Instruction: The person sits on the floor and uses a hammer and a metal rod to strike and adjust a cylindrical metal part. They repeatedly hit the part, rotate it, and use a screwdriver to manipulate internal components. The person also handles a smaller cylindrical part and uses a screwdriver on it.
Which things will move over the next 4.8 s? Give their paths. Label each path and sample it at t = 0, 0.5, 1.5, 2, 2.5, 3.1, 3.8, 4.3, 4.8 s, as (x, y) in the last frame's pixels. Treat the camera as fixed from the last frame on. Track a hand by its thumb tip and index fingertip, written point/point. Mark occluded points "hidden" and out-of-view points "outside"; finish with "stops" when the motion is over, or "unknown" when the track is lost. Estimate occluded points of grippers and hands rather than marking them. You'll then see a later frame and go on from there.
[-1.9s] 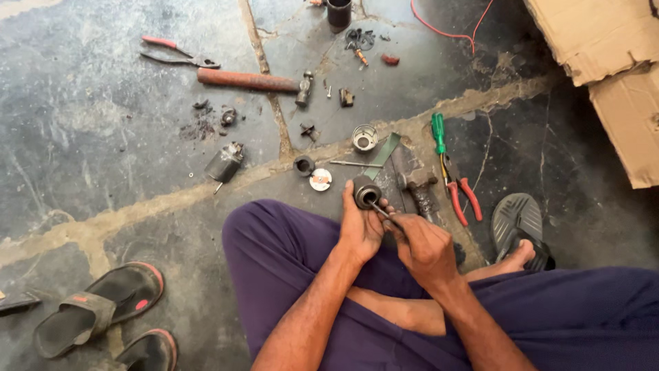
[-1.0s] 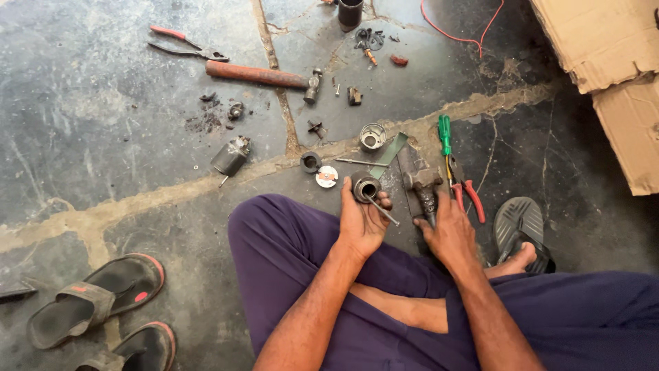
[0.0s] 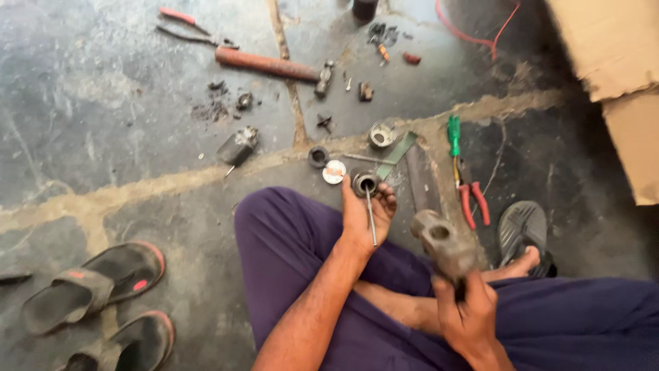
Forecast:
dark cylindrical metal housing: (366, 183) (369, 184) (363, 184) (361, 181) (371, 177) (378, 184) (401, 208) (378, 185) (389, 196)
thin metal rod: (371, 217) (380, 217) (387, 212) (390, 210) (386, 220) hidden hidden (413, 194) (407, 199)
hammer with dark metal handle: (449, 256) (417, 237) (409, 265) (447, 184) (427, 194) (417, 195) (456, 193) stops
left hand: (344, 177)/(377, 185) (346, 178)/(389, 186) (342, 180)/(381, 182) (341, 175)/(381, 181) (356, 168)/(376, 172) (404, 197)/(384, 169) (422, 222)/(407, 190) (397, 191)/(373, 167) (397, 197)/(391, 174)
right hand: (439, 278)/(448, 264) (401, 256)/(414, 242) (418, 286)/(428, 264) (443, 202)/(456, 193) (422, 210)/(437, 198) (412, 225)/(422, 200) (389, 243)/(387, 227) (422, 210)/(425, 192) (413, 216)/(412, 195)

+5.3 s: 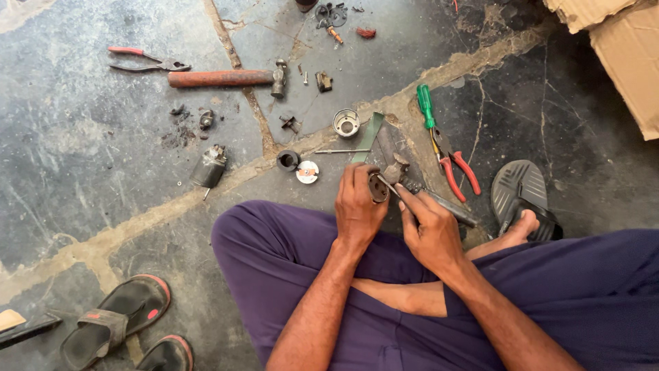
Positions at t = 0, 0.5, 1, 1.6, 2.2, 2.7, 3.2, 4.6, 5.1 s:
dark cylindrical metal housing: (377, 187) (370, 186) (378, 189) (375, 188) (370, 187) (387, 200) (395, 211) (383, 178) (349, 175)
thin metal rod: (392, 189) (416, 175) (390, 193) (389, 195) (403, 191) (397, 200) (415, 216) hidden (389, 200)
left hand: (384, 187)/(373, 167) (391, 185)/(372, 172) (395, 192)/(381, 175) (392, 191)/(379, 176) (391, 186)/(370, 172) (404, 210)/(396, 186) (414, 231)/(409, 200) (395, 185)/(382, 158) (330, 154)/(347, 157)
right hand: (402, 206)/(397, 185) (417, 186)/(417, 167) (404, 202)/(397, 188) (407, 199)/(416, 175) (411, 201)/(410, 188) (405, 203)/(415, 202) (406, 216)/(426, 218) (440, 183)/(430, 197) (394, 203)/(402, 217)

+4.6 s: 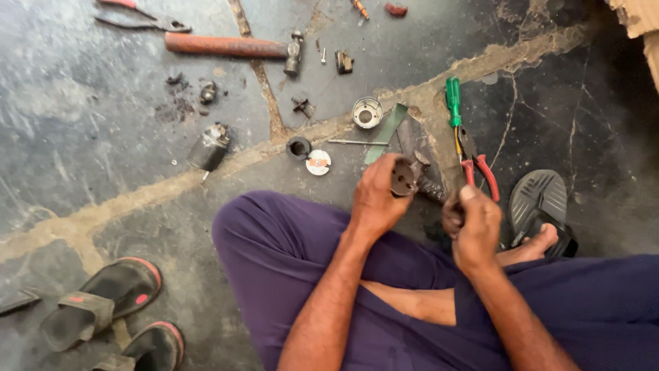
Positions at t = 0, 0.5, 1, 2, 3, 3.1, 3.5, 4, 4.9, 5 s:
dark cylindrical metal housing: (402, 177) (366, 170) (344, 165) (368, 185) (364, 187) (366, 179) (357, 177) stops
thin metal rod: hidden (403, 199) (411, 212) (369, 232) (377, 227) (377, 222) (389, 202) (387, 201) (379, 196) (384, 202)
hammer with dark metal handle: (432, 189) (432, 189) (432, 189) (432, 189) (432, 189) (432, 189) (432, 189) (449, 185) (469, 334) (487, 324)
left hand: (413, 185)/(404, 156) (349, 146)/(364, 151) (315, 146)/(350, 150) (333, 166)/(373, 170) (335, 167)/(375, 174) (337, 164)/(380, 172) (329, 167)/(366, 167) (327, 166)/(366, 159) (328, 166)/(359, 160) (327, 167)/(359, 160)
right hand: (462, 188)/(448, 201) (409, 203)/(414, 217) (420, 225)/(421, 209) (394, 252)/(390, 248) (381, 234)/(384, 231) (379, 237)/(385, 230) (449, 196)/(463, 174) (455, 190)/(468, 170) (471, 300)/(485, 287) (501, 279)/(506, 278)

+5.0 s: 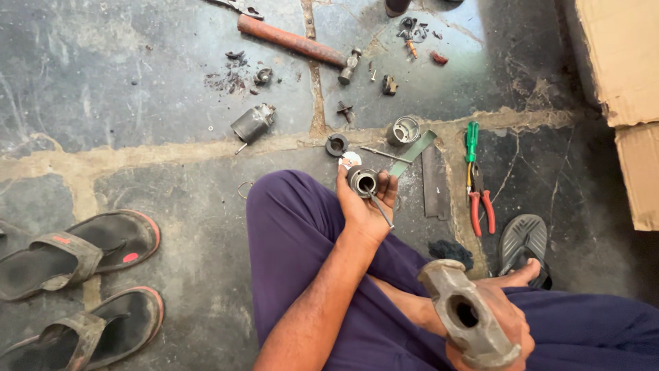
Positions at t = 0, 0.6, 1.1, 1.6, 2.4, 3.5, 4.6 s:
dark cylindrical metal housing: (362, 180) (362, 178) (356, 178) (356, 180) (364, 170) (405, 194) (407, 191)
hammer with dark metal handle: (470, 314) (422, 266) (419, 263) (421, 266) (439, 202) (449, 222) (449, 222)
left hand: (338, 167)/(368, 168) (336, 168)/(366, 168) (336, 167)/(365, 169) (336, 167)/(364, 167) (359, 161)/(366, 167) (438, 211)/(419, 183) (416, 209)/(416, 185)
right hand: (479, 282)/(479, 287) (423, 276)/(433, 256) (421, 277)/(431, 258) (422, 278)/(432, 258) (439, 220)/(452, 202) (392, 237)/(392, 216) (415, 228)/(415, 218)

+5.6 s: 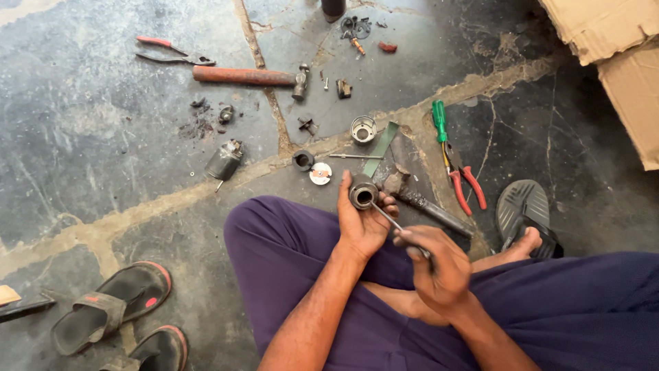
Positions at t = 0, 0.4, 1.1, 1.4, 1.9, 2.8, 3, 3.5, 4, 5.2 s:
dark cylindrical metal housing: (362, 193) (368, 195) (358, 191) (356, 189) (352, 182) (353, 178) (346, 181) (350, 180) (349, 176) (355, 176)
thin metal rod: (396, 226) (383, 226) (378, 216) (377, 215) (376, 202) (361, 213) (360, 212) (358, 209) (367, 201) (385, 204)
hammer with dark metal handle: (426, 207) (426, 207) (426, 207) (417, 195) (440, 190) (411, 234) (424, 248) (449, 257) (428, 255) (432, 177)
left hand: (343, 173)/(375, 188) (348, 177)/(381, 193) (336, 179)/(368, 183) (334, 178)/(366, 180) (329, 175)/(362, 176) (329, 170)/(368, 171) (326, 172)/(364, 167) (324, 172)/(366, 170) (326, 175)/(358, 171) (327, 168)/(361, 175)
right hand: (409, 242)/(409, 232) (384, 235)/(384, 217) (417, 212)/(426, 180) (412, 202)/(425, 173) (442, 194)/(449, 179) (429, 246)/(433, 225) (436, 257)/(437, 236) (463, 267)/(459, 246) (429, 269)/(441, 248) (432, 187)/(443, 171)

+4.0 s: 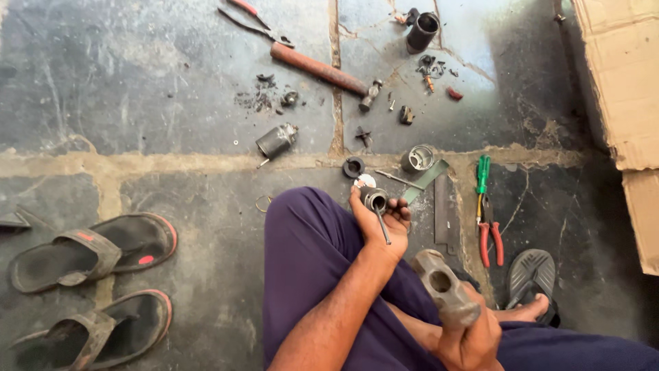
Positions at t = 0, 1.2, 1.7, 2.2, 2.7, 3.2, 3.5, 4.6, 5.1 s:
dark cylindrical metal housing: (374, 199) (383, 201) (398, 195) (415, 215) (375, 195) (396, 207) (410, 215) (409, 231) (408, 225)
thin metal rod: (383, 227) (403, 235) (395, 253) (388, 270) (414, 227) (399, 235) hidden hidden hidden
hammer with dark metal handle: (446, 292) (444, 226) (435, 233) (453, 252) (453, 252) (453, 252) (453, 252) (436, 236) (462, 225)
left hand: (352, 190)/(384, 197) (359, 184)/(389, 201) (421, 200)/(405, 190) (436, 220)/(413, 193) (357, 175)/(388, 190) (388, 188)/(405, 203) (425, 220)/(416, 208) (428, 253)/(422, 219) (427, 247)/(419, 213)
right hand: (443, 305)/(458, 288) (443, 235)/(456, 224) (429, 239)/(436, 225) (396, 256)/(393, 234) (412, 238)/(421, 234) (398, 246)/(408, 250) (402, 241)/(406, 235) (411, 235)/(434, 214) (460, 231)/(467, 221)

